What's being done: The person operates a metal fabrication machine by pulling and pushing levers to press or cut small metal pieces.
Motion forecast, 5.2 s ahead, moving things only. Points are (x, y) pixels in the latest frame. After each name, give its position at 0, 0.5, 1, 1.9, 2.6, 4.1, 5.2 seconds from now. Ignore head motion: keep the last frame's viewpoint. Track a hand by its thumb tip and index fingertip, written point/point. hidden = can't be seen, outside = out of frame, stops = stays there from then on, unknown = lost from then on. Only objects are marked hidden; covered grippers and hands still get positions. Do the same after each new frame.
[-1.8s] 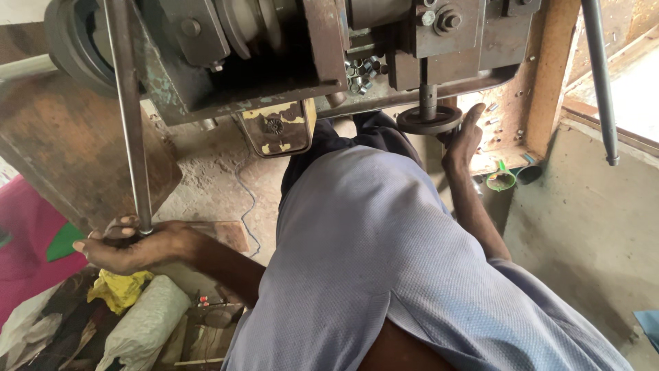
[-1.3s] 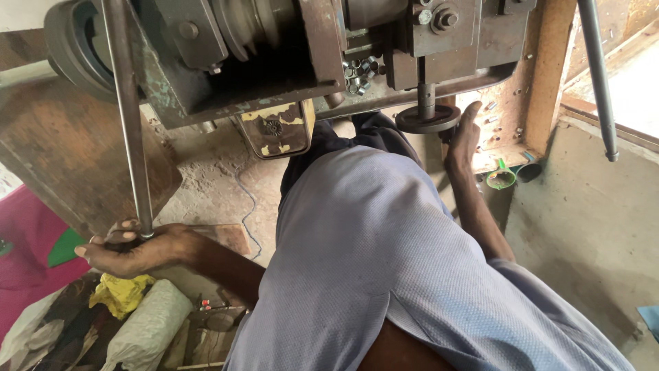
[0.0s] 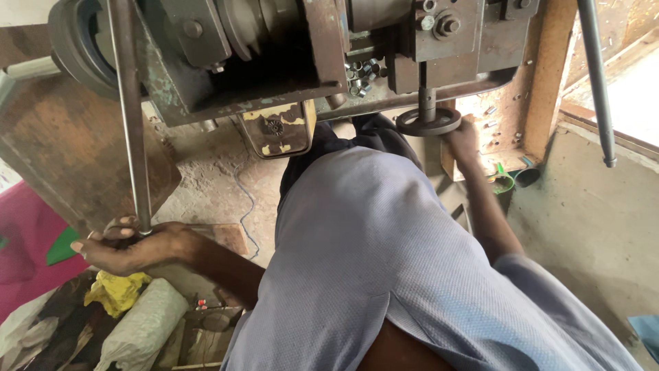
left hand: (69, 249)/(99, 239) (73, 250)/(100, 235) (75, 254)/(98, 235) (115, 234)/(100, 234) (72, 249)/(102, 235) (87, 253)/(93, 235) (71, 250)/(98, 235)
right hand: (434, 133)/(429, 126) (478, 111)/(442, 113) (482, 106)/(441, 117) (420, 121)/(414, 123) (428, 131)/(417, 139) (400, 132)/(404, 133) (480, 110)/(445, 115)

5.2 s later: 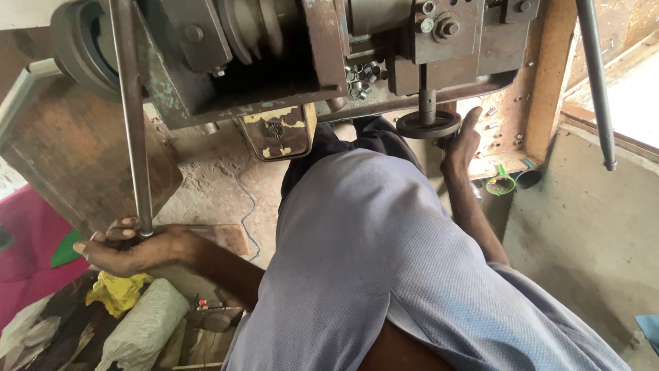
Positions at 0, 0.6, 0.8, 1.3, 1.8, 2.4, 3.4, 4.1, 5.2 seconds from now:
long steel lever: (133, 111) (135, 112) (135, 109) (146, 114) (135, 113) stops
left hand: (74, 251)/(100, 236) (77, 251)/(103, 239) (80, 250)/(101, 236) (120, 236)/(97, 240) (76, 255)/(100, 237) (75, 251)/(106, 240) (79, 253)/(104, 239) stops
right hand: (481, 111)/(445, 116) (457, 120)/(433, 137) (409, 127)/(403, 133) (426, 132)/(417, 129) (439, 132)/(431, 126) (480, 111)/(443, 118) (436, 143)/(426, 144) (435, 135)/(430, 131) (484, 112)/(444, 121)

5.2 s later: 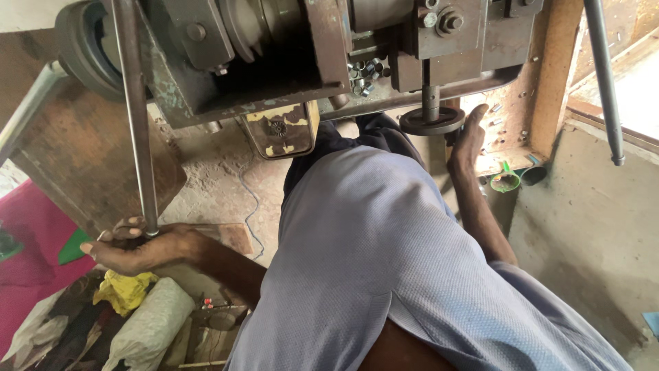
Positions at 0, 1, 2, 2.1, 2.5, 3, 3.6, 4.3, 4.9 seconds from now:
left hand: (83, 252)/(113, 239) (84, 250)/(115, 236) (81, 249)/(108, 235) (82, 250)/(107, 235) (85, 254)/(110, 235) (102, 247)/(89, 236) (91, 248)/(104, 232) (86, 247)/(117, 234) (111, 246)/(103, 232)
right hand: (487, 109)/(447, 118) (409, 129)/(411, 127) (488, 106)/(445, 117) (488, 105)/(444, 117) (436, 125)/(422, 140) (412, 140)/(409, 142) (445, 135)/(437, 129) (490, 110)/(453, 122) (444, 123)/(438, 127)

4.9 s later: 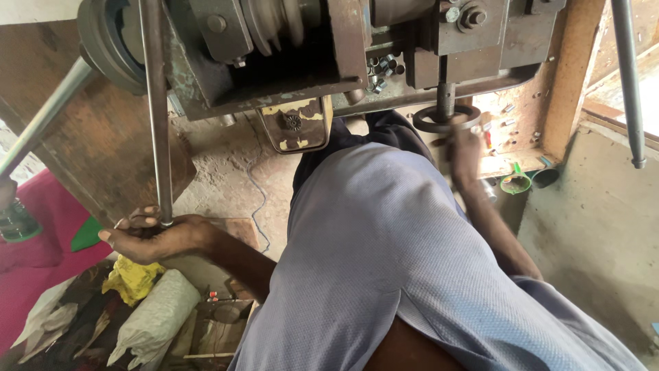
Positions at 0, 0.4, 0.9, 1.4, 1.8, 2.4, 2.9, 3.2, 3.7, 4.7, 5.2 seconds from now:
left hand: (124, 237)/(115, 222) (122, 236)/(98, 223) (113, 229)/(104, 221) (102, 239)/(121, 223) (102, 243)/(116, 218) (106, 240)/(124, 220) (105, 239)/(120, 219) (149, 214)/(118, 230) (99, 238)/(120, 225) (107, 239)/(117, 219) (140, 216)/(104, 231)
right hand: (456, 121)/(449, 125) (455, 137)/(446, 142) (416, 129)/(415, 125) (431, 134)/(422, 134) (501, 109)/(462, 122) (472, 119)/(445, 134) (434, 144)/(429, 146) (438, 122)/(429, 119) (430, 130)/(431, 124) (488, 114)/(453, 126) (447, 140)/(439, 143)

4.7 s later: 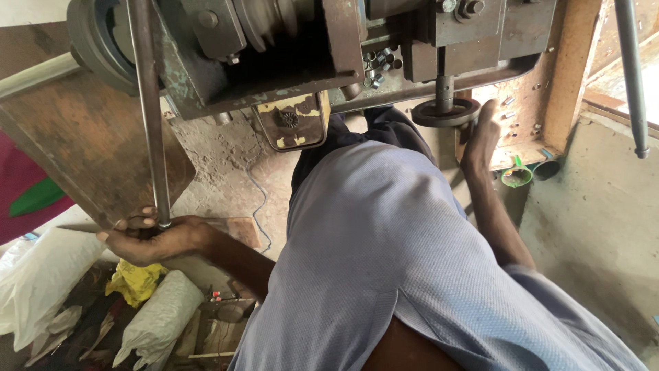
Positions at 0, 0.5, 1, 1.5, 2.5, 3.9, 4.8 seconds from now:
left hand: (102, 242)/(111, 221) (134, 218)/(97, 235) (111, 236)/(95, 228) (101, 236)/(117, 223) (106, 235)/(127, 225) (101, 246)/(129, 229) (102, 245)/(124, 224)
right hand: (488, 107)/(453, 120) (446, 134)/(438, 138) (415, 129)/(418, 129) (450, 121)/(434, 126) (423, 121)/(420, 125) (461, 113)/(442, 119) (457, 115)/(447, 119)

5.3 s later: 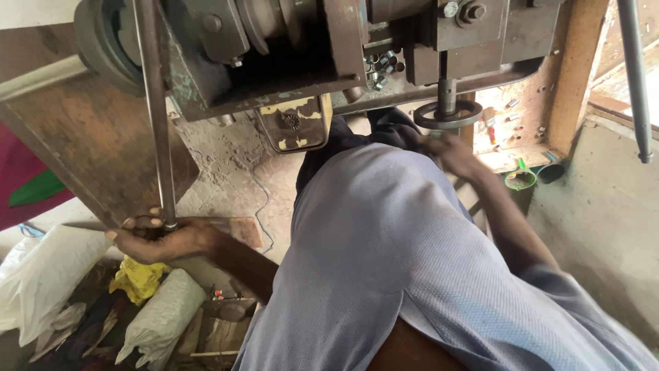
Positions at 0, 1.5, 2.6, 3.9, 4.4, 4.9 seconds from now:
left hand: (135, 218)/(105, 230) (104, 242)/(131, 222) (159, 212)/(126, 233) (119, 233)/(123, 217) (114, 238)/(124, 216) (156, 211)/(122, 239)
right hand: (435, 137)/(424, 141) (510, 97)/(464, 103) (441, 116)/(430, 114) (508, 98)/(461, 107) (426, 118)/(422, 117) (434, 119)/(426, 116)

